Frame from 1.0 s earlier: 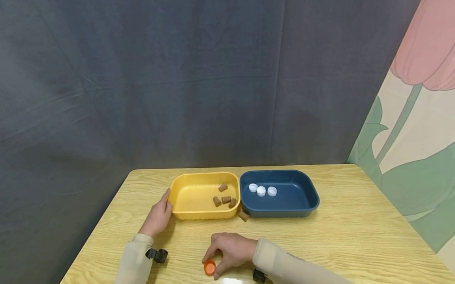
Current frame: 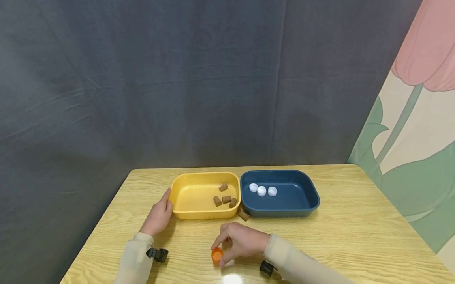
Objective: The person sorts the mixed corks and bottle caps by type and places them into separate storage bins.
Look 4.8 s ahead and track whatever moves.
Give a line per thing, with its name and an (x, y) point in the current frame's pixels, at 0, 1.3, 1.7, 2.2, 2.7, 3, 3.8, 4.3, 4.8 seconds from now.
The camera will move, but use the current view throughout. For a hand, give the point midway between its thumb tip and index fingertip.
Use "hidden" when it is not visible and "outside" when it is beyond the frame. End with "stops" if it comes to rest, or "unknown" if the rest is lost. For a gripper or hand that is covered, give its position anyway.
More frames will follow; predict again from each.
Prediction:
orange bottle cap: (217, 255) (259, 197) (268, 188) (276, 182) (277, 182) (278, 181) (288, 188) stops
right hand: (221, 258) (261, 199) (271, 191) (278, 185) (281, 184) (281, 183) (276, 182) (263, 196) (250, 228)

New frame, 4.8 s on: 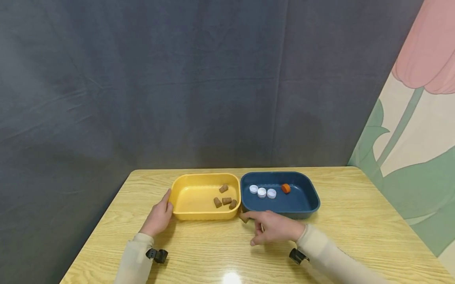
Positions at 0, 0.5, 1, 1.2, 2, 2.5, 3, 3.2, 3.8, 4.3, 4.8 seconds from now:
brown cork: (244, 218) (243, 218) (242, 222) (241, 223) (232, 234) (231, 233) (231, 235) (231, 231) (233, 212) (231, 197) (226, 186)
right hand: (250, 230) (248, 227) (247, 228) (247, 229) (238, 234) (234, 235) (233, 235) (233, 233) (236, 215) (233, 199) (228, 188)

